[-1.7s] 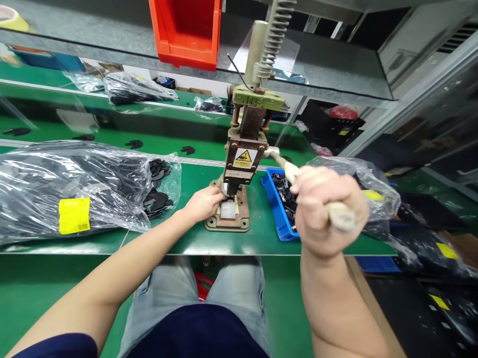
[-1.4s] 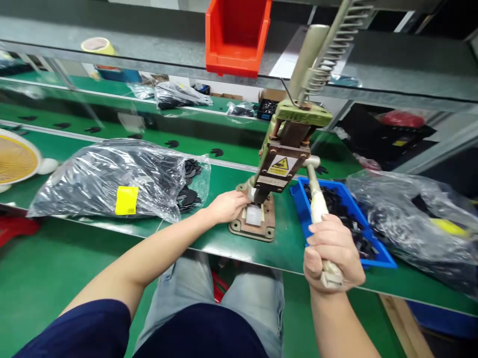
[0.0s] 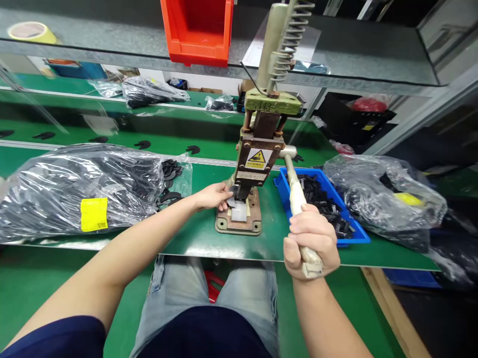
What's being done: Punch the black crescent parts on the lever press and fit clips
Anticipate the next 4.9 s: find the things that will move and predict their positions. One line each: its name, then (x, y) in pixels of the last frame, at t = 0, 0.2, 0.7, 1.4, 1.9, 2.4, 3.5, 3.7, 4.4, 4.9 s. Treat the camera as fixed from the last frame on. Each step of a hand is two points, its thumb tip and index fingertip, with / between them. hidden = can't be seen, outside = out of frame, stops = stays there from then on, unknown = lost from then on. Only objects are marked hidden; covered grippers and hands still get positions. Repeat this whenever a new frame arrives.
cream press lever handle: (297, 202) (299, 201) (299, 201) (297, 197) (295, 194) (294, 194) (292, 194) (335, 178) (375, 141) (375, 141)
black crescent part: (232, 197) (234, 198) (235, 199) (236, 199) (236, 199) (236, 199) (236, 199) (235, 198) (230, 239) (229, 239)
black crescent part: hidden hidden hidden (172, 194) (184, 182) (228, 191) (229, 197) (229, 198) (225, 228) (224, 229)
left hand: (237, 193)/(229, 195) (240, 195)/(233, 195) (242, 198)/(237, 198) (169, 198)/(175, 189) (186, 187)/(183, 188) (233, 195)/(225, 197) (235, 197)/(227, 199) (236, 197)/(228, 200) (236, 231)/(223, 233) (237, 233)/(223, 233)
right hand: (288, 236)/(293, 240) (288, 237)/(294, 240) (288, 238)/(294, 241) (287, 227)/(294, 226) (286, 230)/(293, 234) (287, 232)/(293, 236) (289, 229)/(296, 232) (329, 195)/(363, 161) (231, 233)/(231, 231) (233, 235)/(233, 231)

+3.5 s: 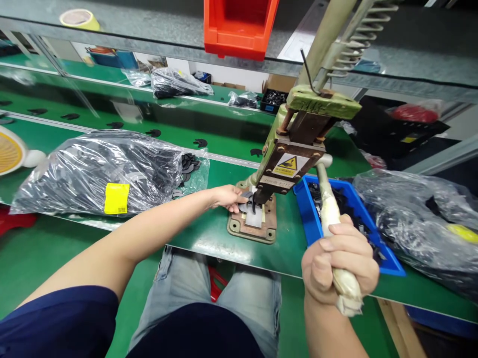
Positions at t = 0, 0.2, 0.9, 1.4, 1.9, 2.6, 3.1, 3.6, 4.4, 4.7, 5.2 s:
cream press lever handle: (330, 214) (412, 211) outside stops
black crescent part: (254, 205) (254, 204) (251, 253) (249, 253) (248, 250) (263, 267) hidden hidden hidden hidden hidden
black crescent part: (245, 201) (245, 202) (241, 235) (240, 236) (239, 239) (251, 252) hidden hidden hidden hidden hidden
small black clip: hidden hidden hidden hidden hidden hidden hidden hidden (333, 234) (346, 230) (256, 257)
left hand: (252, 202)/(243, 203) (253, 201)/(244, 203) (255, 242)/(239, 240) (256, 244)/(239, 240) (249, 231)/(238, 225) (258, 249)/(250, 249) (238, 246)/(229, 250) (238, 246)/(230, 250) (239, 249)/(230, 252) (238, 244)/(232, 248) (253, 260)/(260, 256)
right hand: (321, 254)/(329, 258) (396, 230)/(462, 195) (246, 241)/(246, 238) (248, 244)/(248, 239) (252, 247)/(249, 242) (270, 255)/(265, 250) (346, 169)/(353, 166) (353, 194)/(357, 187) (332, 228)/(339, 225) (347, 232)/(340, 227) (268, 256)/(262, 253)

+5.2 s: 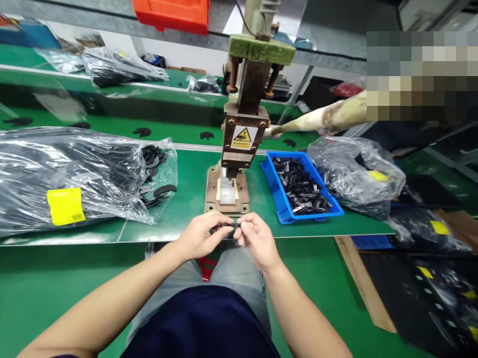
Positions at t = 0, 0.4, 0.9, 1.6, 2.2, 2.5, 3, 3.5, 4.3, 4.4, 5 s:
cream press lever handle: (358, 107) (358, 107) (356, 108) (283, 172) (282, 171) (282, 170) (284, 173) (281, 170) stops
small black clip: (232, 226) (230, 227) (225, 183) hidden hidden hidden hidden hidden hidden hidden hidden
black crescent part: (164, 190) (164, 190) (164, 190) (164, 190) (170, 186) (182, 170) (222, 179) (223, 177) (225, 181) stops
black crescent part: hidden hidden hidden hidden hidden hidden hidden hidden (167, 188) (169, 185) (182, 175)
left hand: (229, 229)/(235, 224) (226, 233)/(231, 228) (217, 184)/(222, 183) (210, 182)/(215, 179) (172, 190)/(168, 184) (189, 173)/(176, 178) (229, 181)/(221, 183) (230, 183)/(227, 182) (164, 191)/(164, 190) (166, 186)/(165, 185) (183, 178)/(185, 178)
right hand: (242, 222)/(238, 222) (239, 222)/(235, 224) (427, 125)/(378, 84) (273, 206)/(279, 215) stops

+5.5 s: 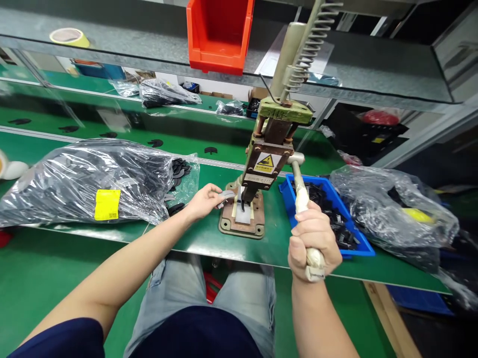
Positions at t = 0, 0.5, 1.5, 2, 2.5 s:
cream press lever handle: (302, 199) (302, 199) (389, 151) stops
black crescent part: (243, 202) (243, 202) (241, 200) (234, 227) (243, 244)
black crescent part: (226, 197) (234, 197) (235, 201) (228, 222) (235, 238)
left hand: (228, 197)/(223, 194) (239, 199)/(233, 200) (241, 198)/(231, 201) (236, 221)/(223, 224) (245, 235)/(233, 238)
right hand: (293, 234)/(296, 244) (293, 234)/(296, 244) (346, 177)/(377, 135) (240, 231)/(239, 224) (239, 237)/(240, 235)

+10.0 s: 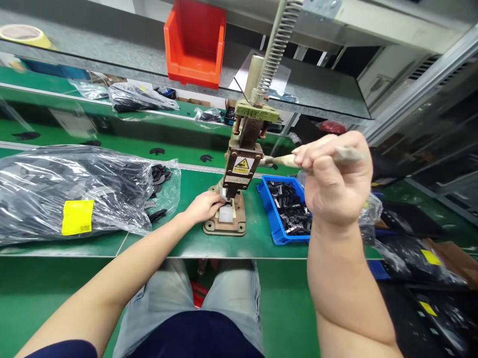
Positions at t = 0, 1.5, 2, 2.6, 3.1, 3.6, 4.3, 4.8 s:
cream press lever handle: (310, 159) (274, 195) (274, 196) (274, 195) (273, 193) (273, 194) (274, 195) (290, 189)
black crescent part: hidden (181, 191) (220, 200) (224, 204) (225, 202) stops
black crescent part: hidden hidden hidden (165, 209) (165, 207) (195, 197) (217, 198) (217, 199)
left hand: (223, 203)/(225, 204) (185, 196)/(176, 199) (227, 198)/(222, 200) (226, 202)/(225, 201) (165, 211)/(162, 206) (201, 199)/(195, 203) (222, 200)/(217, 200) (223, 199)/(219, 201)
right hand: (321, 156)/(320, 160) (267, 226)/(269, 234) (268, 228)/(269, 235) (269, 228)/(272, 234) (266, 224)/(270, 233) (268, 226)/(270, 234) (269, 225)/(270, 233) (287, 205)/(297, 199)

